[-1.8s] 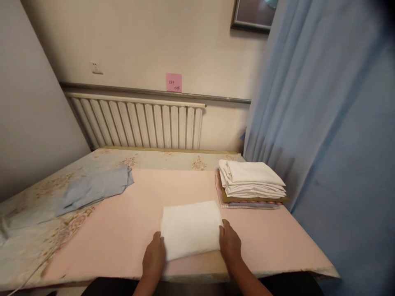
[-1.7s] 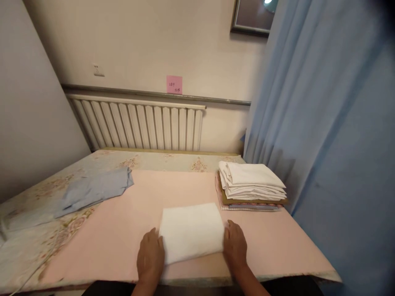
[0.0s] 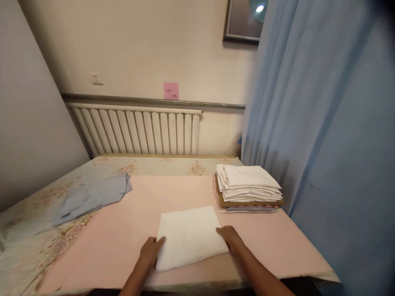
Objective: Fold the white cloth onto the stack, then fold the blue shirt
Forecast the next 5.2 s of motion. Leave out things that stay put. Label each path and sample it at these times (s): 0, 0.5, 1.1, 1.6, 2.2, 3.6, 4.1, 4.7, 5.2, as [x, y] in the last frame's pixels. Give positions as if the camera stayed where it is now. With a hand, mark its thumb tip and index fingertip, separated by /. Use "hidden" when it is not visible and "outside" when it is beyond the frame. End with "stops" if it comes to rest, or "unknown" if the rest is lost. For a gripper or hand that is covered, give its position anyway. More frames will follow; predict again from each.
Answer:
folded white cloth: [191, 238] [186, 214] [239, 170] [240, 179] [243, 181] [253, 177] stops
light blue collared shirt: [96, 196] [96, 196] [96, 196] [96, 196] [96, 196] [95, 194] [108, 195] [160, 216] [169, 232]
left hand: [164, 236]/[161, 242] [172, 208]/[170, 206] [228, 160]/[227, 159] [231, 170]/[229, 171] [231, 174]/[228, 173] [123, 196]/[123, 195] [141, 193]/[138, 191] [184, 228]/[188, 227] [170, 241]/[170, 233]
right hand: [215, 229]/[218, 234] [215, 203]/[211, 198] [265, 159]/[263, 156] [267, 172]/[267, 171] [238, 173]/[237, 169] unknown

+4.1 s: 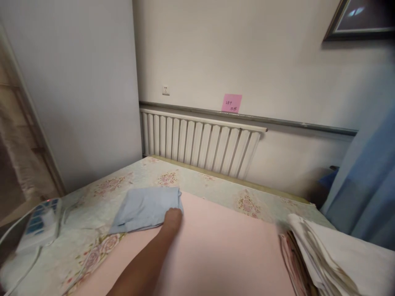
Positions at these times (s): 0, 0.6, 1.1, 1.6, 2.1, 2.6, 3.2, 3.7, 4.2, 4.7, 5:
light blue collared shirt: [150, 208] outside outside outside outside hidden hidden hidden outside outside outside
left hand: [181, 216]/[178, 210] outside outside outside outside outside outside outside [207, 227]/[205, 225] outside outside

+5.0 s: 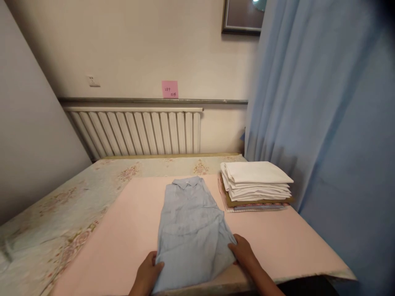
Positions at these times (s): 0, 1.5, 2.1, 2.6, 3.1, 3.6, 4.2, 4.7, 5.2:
left hand: [161, 262]/[161, 255] [168, 241]/[171, 239] [165, 230]/[168, 227] [171, 248]/[177, 250] [167, 241]/[166, 228] [162, 226]/[163, 227] stops
right hand: [232, 245]/[230, 245] [230, 240]/[225, 233] [231, 240]/[225, 233] [230, 240]/[225, 233] [230, 240]/[225, 233] [231, 240]/[225, 233] [233, 226]/[227, 222] [222, 209]/[220, 208] [221, 204]/[219, 195]

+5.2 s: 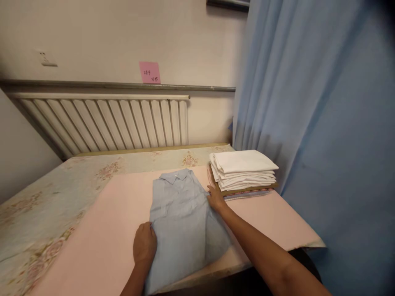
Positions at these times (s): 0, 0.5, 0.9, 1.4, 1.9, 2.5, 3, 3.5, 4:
right hand: [210, 196]/[208, 187] [218, 223]/[216, 219] [229, 225]/[225, 221] [211, 196]/[207, 197] [206, 190]/[204, 191] [195, 195]/[194, 195] [184, 202]/[184, 204] [187, 210]/[183, 201] [192, 248]/[188, 230]

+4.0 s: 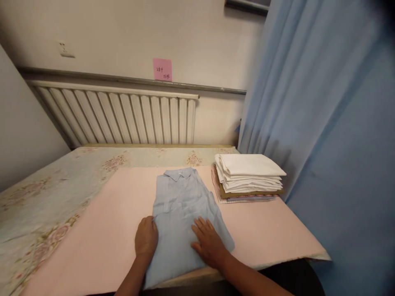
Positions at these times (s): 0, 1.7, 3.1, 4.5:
light blue collared shirt: [185, 221] [185, 221] [185, 219] [184, 213]
right hand: [193, 246]/[191, 228] [194, 241]/[192, 228] [195, 239]/[192, 227] [213, 208]/[209, 203]

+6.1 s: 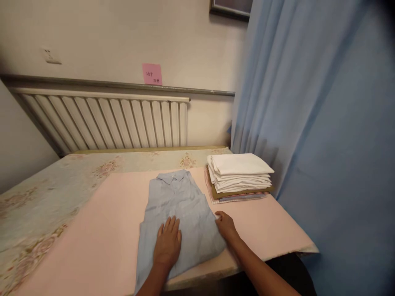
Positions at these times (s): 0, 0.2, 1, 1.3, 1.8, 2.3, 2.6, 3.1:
right hand: [219, 220]/[215, 213] [211, 218]/[207, 208] [194, 224]/[194, 213] stops

